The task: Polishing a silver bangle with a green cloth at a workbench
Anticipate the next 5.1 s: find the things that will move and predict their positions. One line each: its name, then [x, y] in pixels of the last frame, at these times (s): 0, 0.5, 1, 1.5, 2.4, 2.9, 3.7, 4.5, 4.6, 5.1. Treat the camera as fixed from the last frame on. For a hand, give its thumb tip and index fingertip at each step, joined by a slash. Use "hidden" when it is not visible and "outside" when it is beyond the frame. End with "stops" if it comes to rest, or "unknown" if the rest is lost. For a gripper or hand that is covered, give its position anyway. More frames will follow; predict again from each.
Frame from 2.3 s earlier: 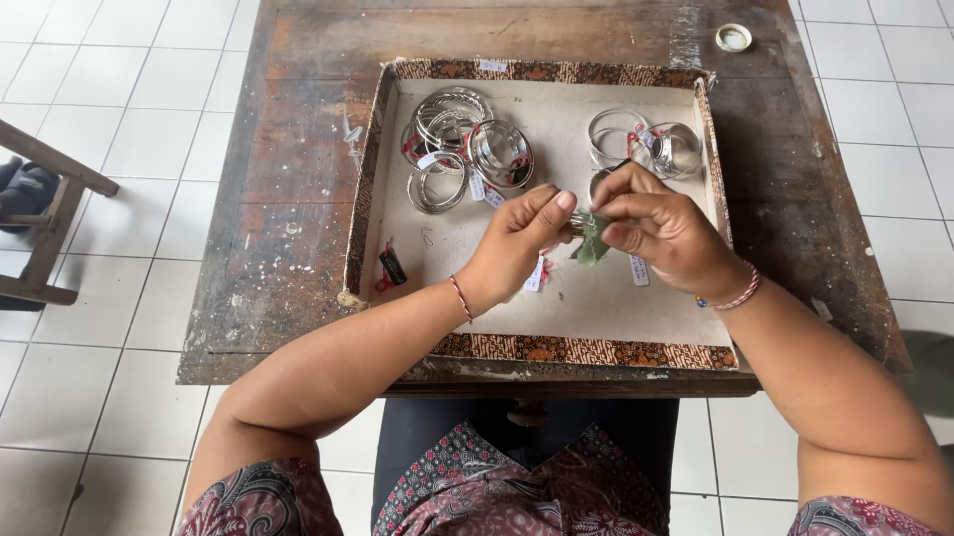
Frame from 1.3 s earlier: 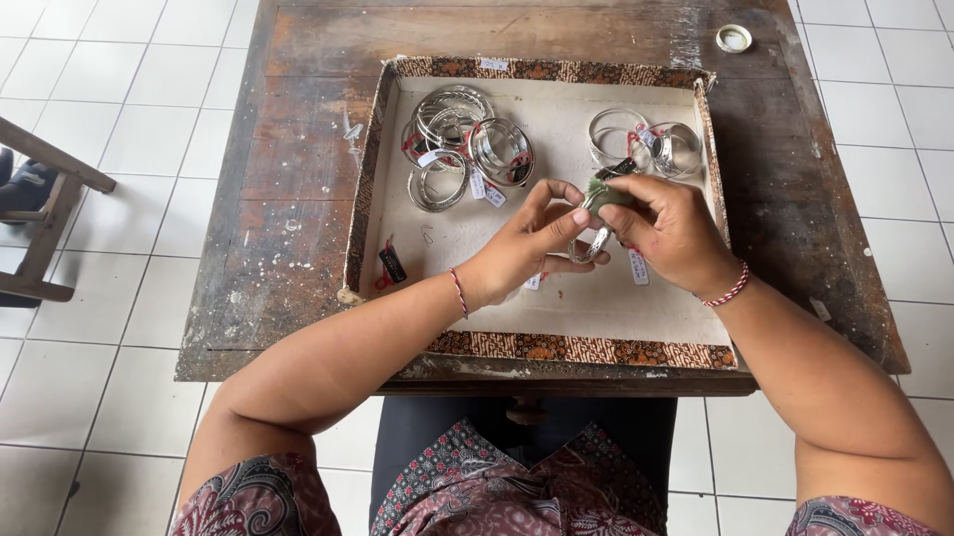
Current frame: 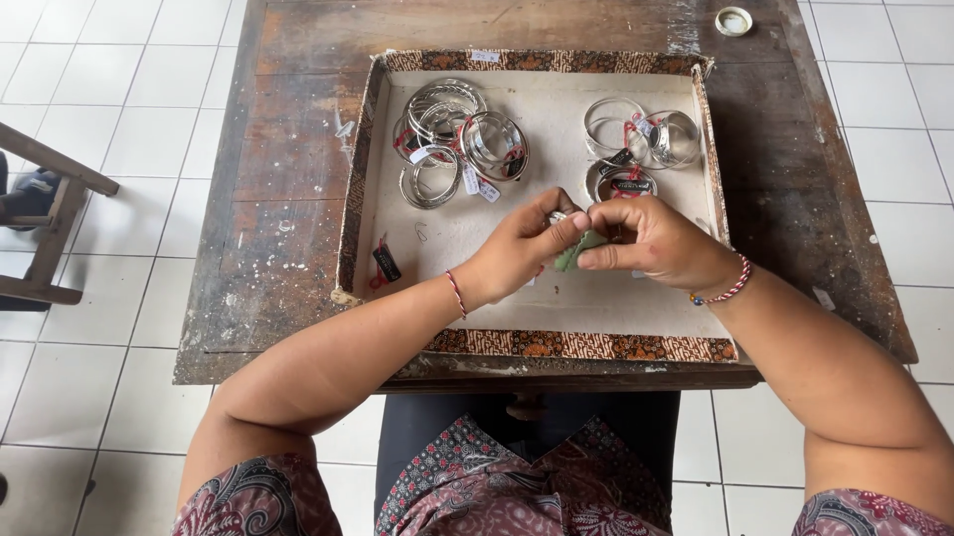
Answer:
silver bangle: [563, 220] [568, 220] [589, 245] stops
green polishing cloth: [577, 249] [594, 215] [582, 206] [579, 203] [587, 233] [585, 219] [592, 221] [584, 215] stops
left hand: [584, 216]/[574, 231] [544, 174]/[564, 214] [562, 195]/[572, 227] [570, 201]/[577, 233] [579, 222]/[580, 243] [573, 211]/[568, 244] [568, 210]/[568, 236] [571, 208]/[568, 238] [571, 208]/[568, 243] [566, 203]/[567, 235]
right hand: [579, 256]/[585, 251] [621, 199]/[588, 225] [584, 203]/[592, 221] [586, 204]/[595, 214] [590, 231]/[593, 224] [583, 228]/[585, 204] [580, 229]/[591, 210] [582, 219]/[601, 220] stops

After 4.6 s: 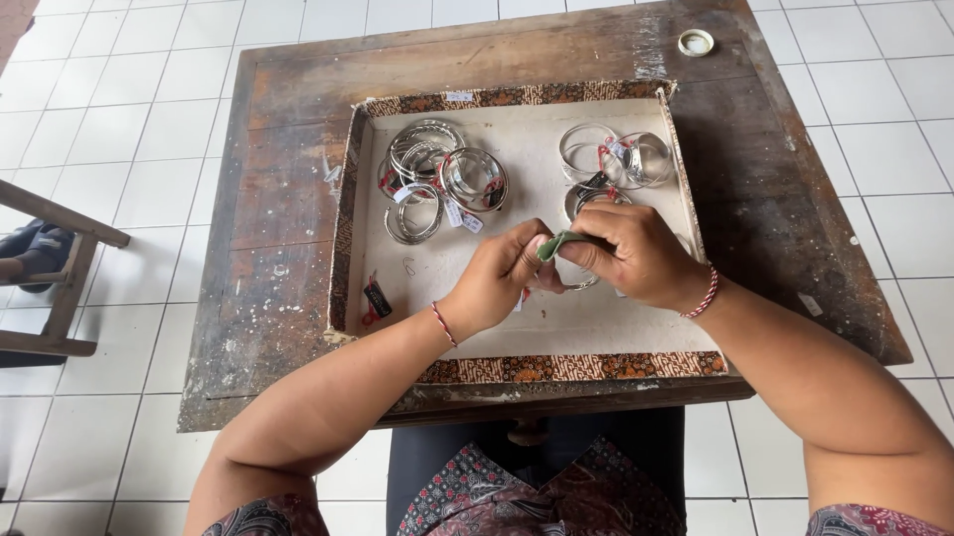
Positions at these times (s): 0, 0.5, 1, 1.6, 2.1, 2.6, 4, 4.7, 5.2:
silver bangle: [574, 270] [572, 268] [568, 275] [553, 257] [556, 260] [548, 254] [546, 257] [543, 250] [540, 242]
green polishing cloth: [562, 243] [560, 237] [551, 242] [563, 260] [561, 272] [562, 270] [556, 288] [556, 277] [553, 265]
left hand: [548, 237]/[549, 270] [544, 232]/[549, 262] [545, 231]/[545, 263] [552, 254]/[551, 262] [547, 240]/[554, 250] [540, 239]/[563, 226] [548, 249]/[563, 240] [552, 246]/[558, 225] [541, 236]/[544, 219]
right hand: [559, 243]/[579, 249] [562, 241]/[577, 243] [560, 242]/[568, 243] [565, 263]/[563, 259] [566, 277]/[562, 275] [560, 284]/[563, 272] [547, 306]/[564, 286] [547, 292]/[564, 275] [544, 277]/[560, 254]

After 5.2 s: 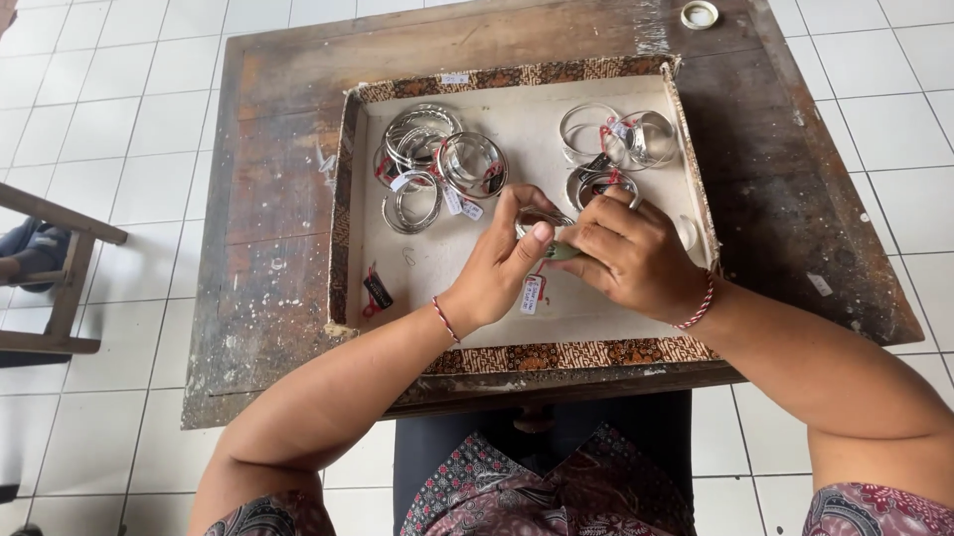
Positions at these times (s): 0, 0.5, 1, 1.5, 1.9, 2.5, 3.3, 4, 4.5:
silver bangle: [543, 228] [567, 273] [553, 248] [570, 243] [583, 238] [567, 230] [530, 186] hidden hidden
green polishing cloth: [558, 252] [571, 272] [572, 259] [575, 253] [609, 169] [600, 209] [553, 216] [541, 272] [534, 255]
left hand: [544, 222]/[546, 204] [552, 229]/[569, 240] [534, 215]/[561, 234] [552, 237]/[558, 235] [557, 244]/[554, 257] [547, 218]/[538, 252] [516, 166]/[515, 206] [534, 239]/[526, 276] [527, 240]/[528, 274]
right hand: [549, 264]/[564, 240] [570, 263]/[558, 271] [576, 271]/[568, 247] [570, 242]/[580, 260] [609, 167]/[600, 180] [651, 162]/[586, 187] [555, 182]/[566, 205] [541, 247]/[557, 262] [537, 244]/[547, 248]

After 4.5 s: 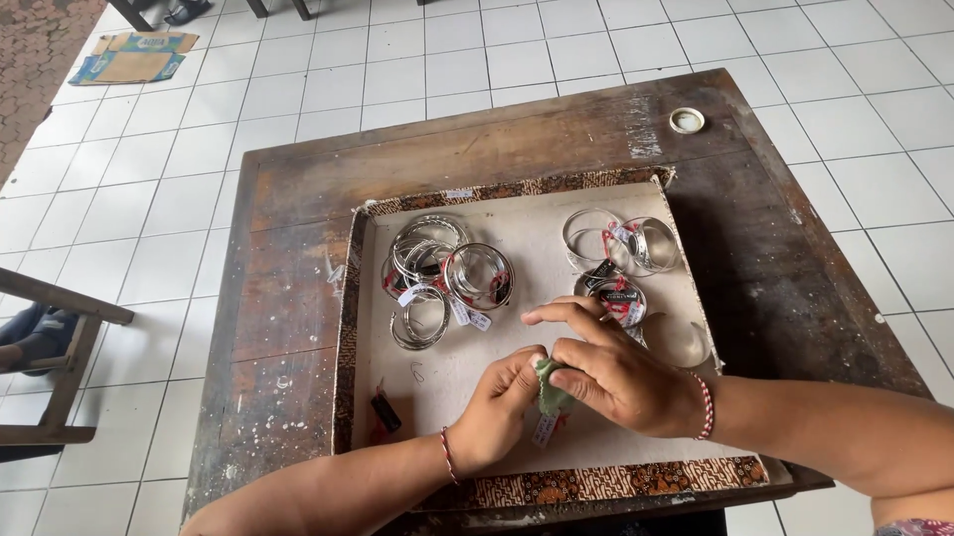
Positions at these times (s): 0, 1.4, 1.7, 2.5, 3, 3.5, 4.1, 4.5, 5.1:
silver bangle: hidden hidden [544, 373] [541, 361] [543, 360] [538, 343] [532, 360] [535, 352] [535, 336]
green polishing cloth: [550, 387] [564, 431] [557, 393] [555, 391] [560, 399] [549, 391] [555, 393] [549, 383] [548, 367]
left hand: [541, 363]/[544, 396] [555, 398]/[535, 417] [533, 367]/[527, 405] [529, 359]/[542, 367] [510, 344]/[556, 341] [536, 355]/[534, 354] [506, 340]/[523, 357] [518, 331]/[526, 351] [515, 309]/[536, 330]
right hand: [554, 380]/[563, 376] [570, 414]/[568, 418] [571, 390]/[573, 383] [568, 373]/[557, 383] [576, 388]/[567, 393] [560, 386]/[552, 380] [563, 384]/[548, 381] [561, 374]/[559, 381] [554, 355]/[562, 364]

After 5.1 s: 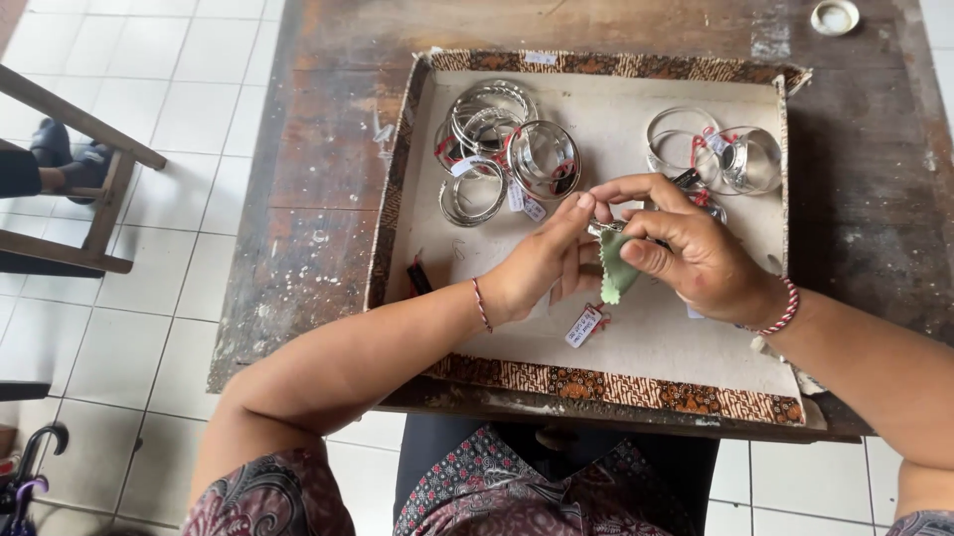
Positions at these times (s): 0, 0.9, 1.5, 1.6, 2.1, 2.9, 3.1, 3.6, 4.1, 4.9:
silver bangle: [604, 229] [609, 360] [624, 308] [642, 248] [654, 222] [631, 234] [632, 235] [634, 237] [637, 240] hidden
green polishing cloth: [614, 264] [645, 377] [672, 328] [690, 262] [646, 267] [642, 261] [639, 238] [637, 242] [641, 257] [624, 280]
left hand: [586, 196]/[600, 226] [520, 171]/[637, 138] [538, 184]/[661, 161] [546, 183]/[670, 168] [645, 235]/[654, 200] [619, 212]/[636, 189] [624, 215]/[633, 191] [624, 213]/[630, 180] [620, 223]/[630, 186] [626, 230]/[643, 204]
right hand: [629, 250]/[628, 264] [651, 361]/[646, 368] [697, 295]/[668, 314] [727, 239]/[691, 252] [656, 245]/[666, 256] [653, 250]/[647, 238] [651, 236]/[653, 221] [649, 244]/[651, 223] [653, 245]/[644, 243] [633, 268]/[639, 266]

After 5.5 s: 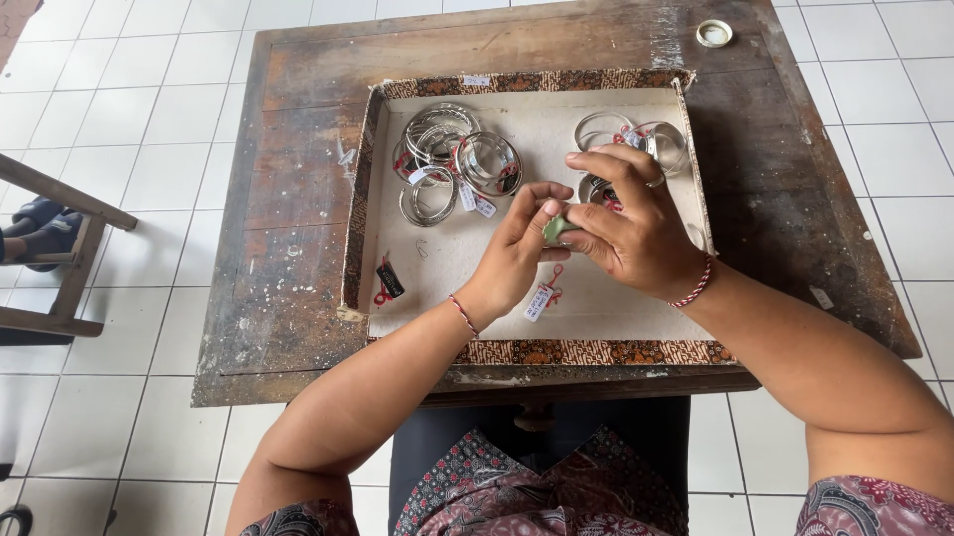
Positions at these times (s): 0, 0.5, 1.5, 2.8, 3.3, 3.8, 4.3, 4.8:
green polishing cloth: [556, 229] [559, 234] [566, 236] [570, 240] [574, 239] [571, 238] [570, 239] [563, 243]
left hand: [551, 201]/[567, 191] [552, 210]/[568, 191] [550, 206]/[554, 188] [554, 206]/[558, 202] [544, 200]/[548, 203] [538, 196]/[542, 195] [546, 203]/[548, 201] [555, 201]/[564, 203]
right hand: [557, 238]/[568, 214] [557, 242]/[572, 227] [574, 233]/[569, 220] [571, 235]/[571, 221] [579, 230]/[570, 229] [572, 227]/[565, 220] [570, 229]/[572, 228] [560, 233]/[578, 228]

